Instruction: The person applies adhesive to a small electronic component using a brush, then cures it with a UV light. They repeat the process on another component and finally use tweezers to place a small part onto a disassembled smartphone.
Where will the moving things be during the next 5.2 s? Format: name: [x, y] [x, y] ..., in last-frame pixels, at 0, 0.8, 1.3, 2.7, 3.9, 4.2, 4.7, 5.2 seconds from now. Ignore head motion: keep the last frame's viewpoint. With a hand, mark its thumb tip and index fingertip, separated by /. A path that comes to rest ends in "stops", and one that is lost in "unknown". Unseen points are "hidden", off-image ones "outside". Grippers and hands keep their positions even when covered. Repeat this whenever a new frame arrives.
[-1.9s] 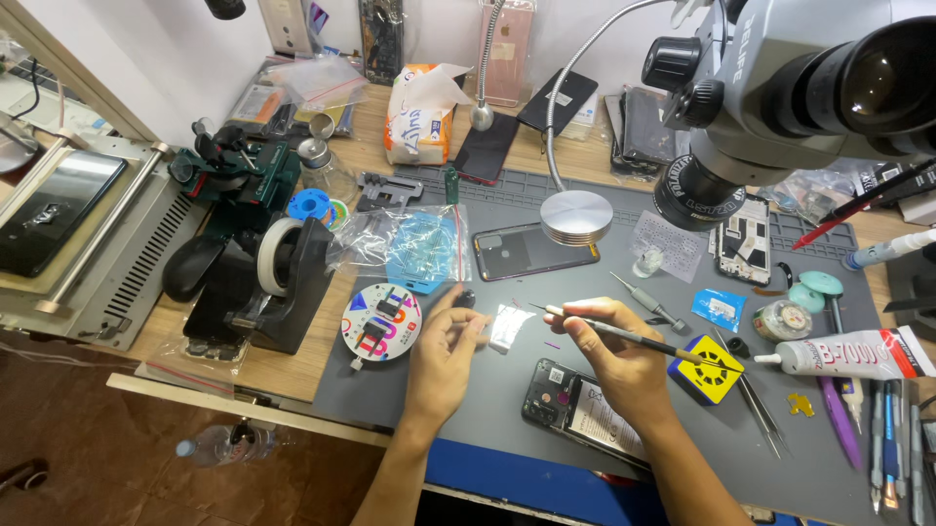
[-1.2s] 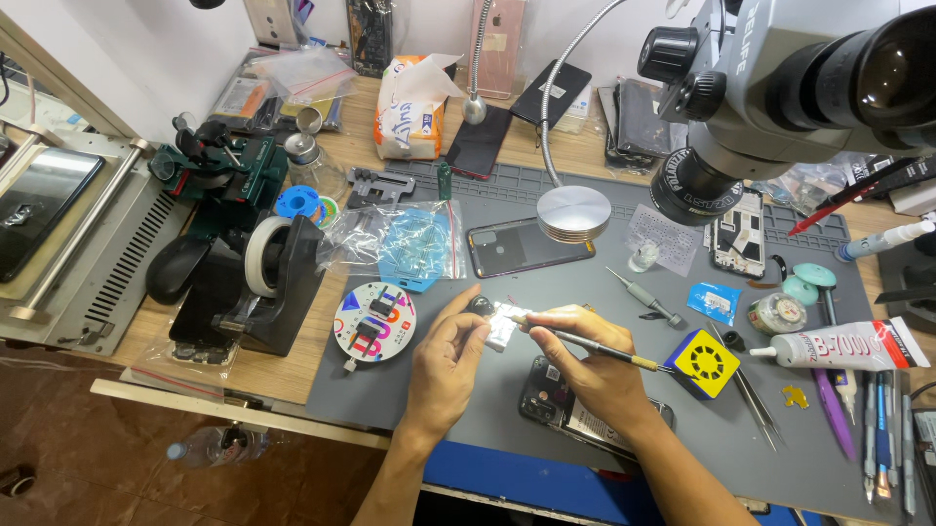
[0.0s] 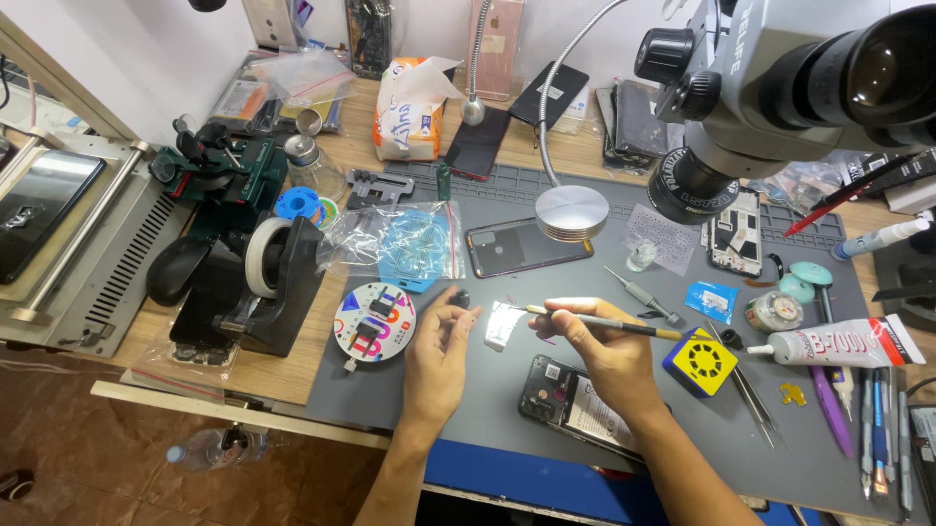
black and gold precision applicator tool: [607, 323] [647, 357] [642, 346] stops
tiny electronic component: [477, 310] [515, 303] [531, 298] [530, 305] stops
left hand: [464, 319]/[469, 319] [517, 314]/[529, 317] [526, 300]/[536, 307] [525, 306]/[535, 310] stops
right hand: [552, 316]/[542, 305] [587, 336]/[582, 321] [580, 329]/[576, 318] [572, 333]/[567, 321] stops

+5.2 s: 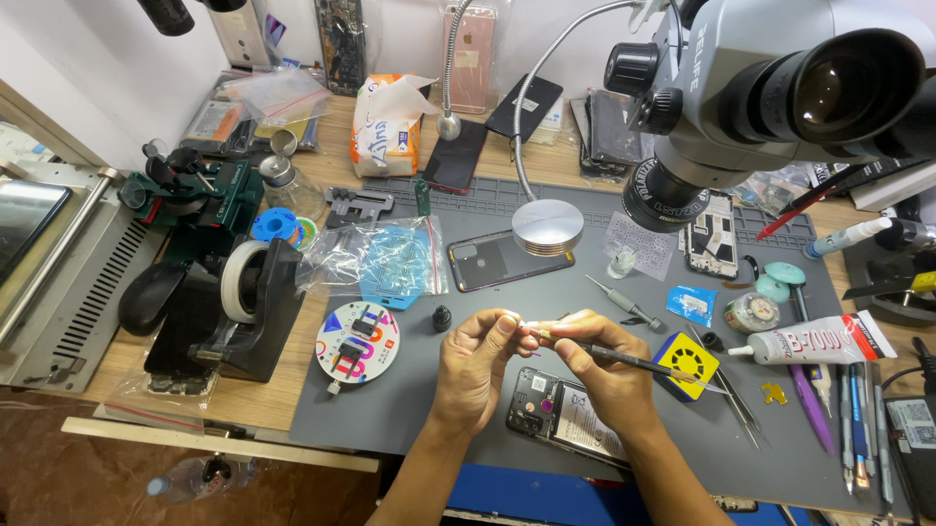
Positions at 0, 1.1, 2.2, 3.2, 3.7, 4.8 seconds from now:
black and gold precision applicator tool: [617, 355] [522, 343] [525, 338] [525, 339] [551, 322] [638, 342]
tiny electronic component: [515, 319] hidden hidden hidden hidden [538, 280]
left hand: [508, 322]/[517, 320] [419, 324]/[429, 320] [422, 323]/[431, 317] [427, 326]/[436, 322] [423, 325]/[432, 320] [533, 284]/[544, 286]
right hand: [560, 343]/[552, 337] [471, 324]/[466, 314] [477, 324]/[469, 312] [478, 322]/[473, 313] [507, 314]/[499, 304] [587, 314]/[583, 306]

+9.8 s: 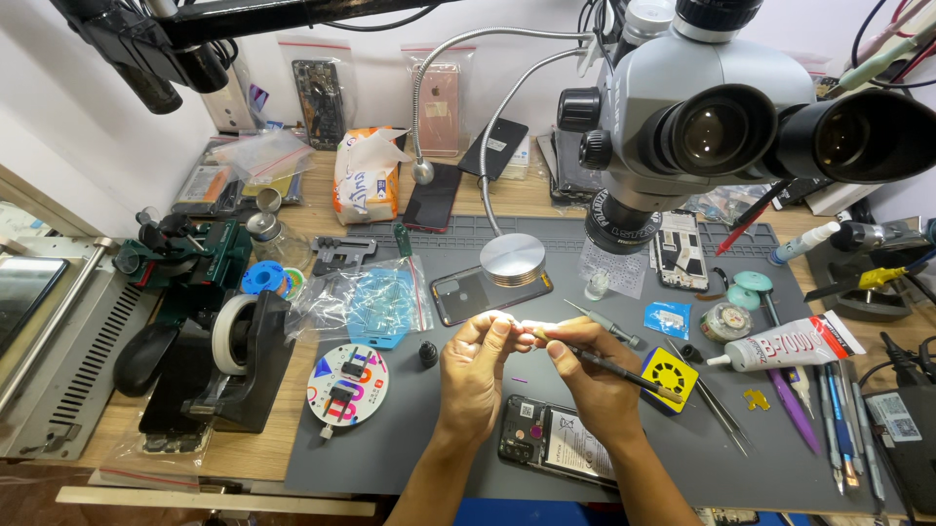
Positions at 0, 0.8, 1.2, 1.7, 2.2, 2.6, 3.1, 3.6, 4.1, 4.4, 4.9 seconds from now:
black and gold precision applicator tool: [603, 362] [605, 364] [596, 384] [607, 416] [796, 406] [756, 417] stops
yellow and blue UV lamp: [668, 377] [668, 377] [668, 377] [668, 377] [668, 377] [667, 375] [613, 380] [607, 380] [610, 373] [603, 372] [589, 372]
tiny electronic component: [507, 317] [506, 319] [519, 331] [511, 366] [483, 386] [492, 394] [580, 391] [574, 384] [580, 380] [580, 377] [568, 373]
left hand: [504, 322]/[514, 323] [503, 324]/[510, 328] [518, 332]/[523, 330] [506, 372]/[516, 368] [481, 391]/[488, 389] [488, 398]/[497, 396] [573, 393]/[581, 391] [569, 388]/[576, 381] [577, 384]/[583, 379] [579, 380]/[581, 380] [571, 377]/[572, 375]
right hand: [553, 344]/[548, 338] [561, 323]/[549, 313] [535, 342]/[535, 337] [577, 385]/[566, 348] [761, 403]/[789, 394] [646, 391]/[664, 341] [621, 373]/[593, 340] [627, 362]/[582, 340] [612, 363]/[586, 335] [608, 362]/[586, 336] [588, 364]/[573, 333]

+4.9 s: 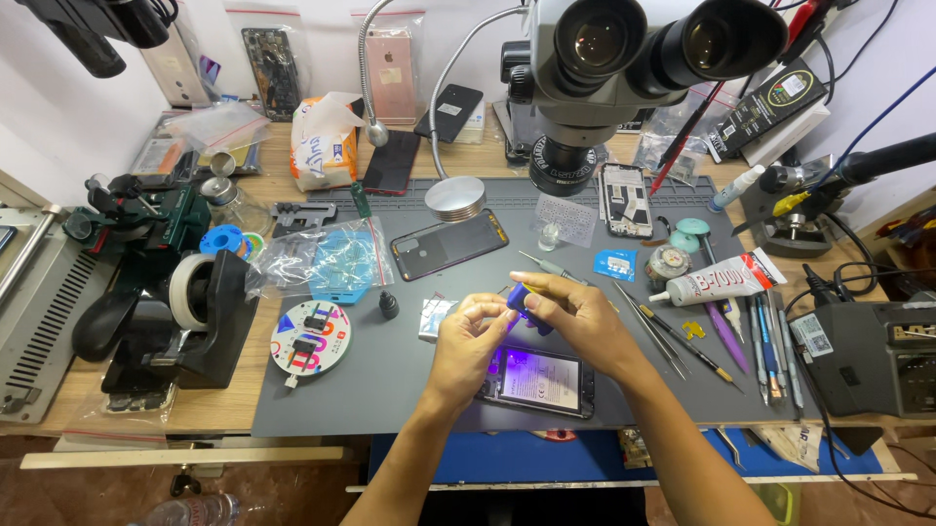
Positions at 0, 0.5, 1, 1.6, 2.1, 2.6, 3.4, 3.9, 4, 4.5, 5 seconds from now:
yellow and blue UV lamp: [531, 307] [512, 293] [493, 296] [497, 291] [496, 290] [494, 295] stops
tiny electronic component: [513, 311] [485, 311] [466, 311] [473, 307] stops
left hand: [515, 314]/[518, 313] [490, 309]/[499, 305] [469, 310]/[476, 309] [476, 308]/[479, 306] [476, 309]/[481, 306] [475, 311]/[480, 309] stops
right hand: [527, 296]/[517, 273] [505, 297]/[500, 279] [487, 303]/[479, 283] [489, 296]/[479, 276] [493, 293]/[481, 274] [489, 298]/[480, 275] stops

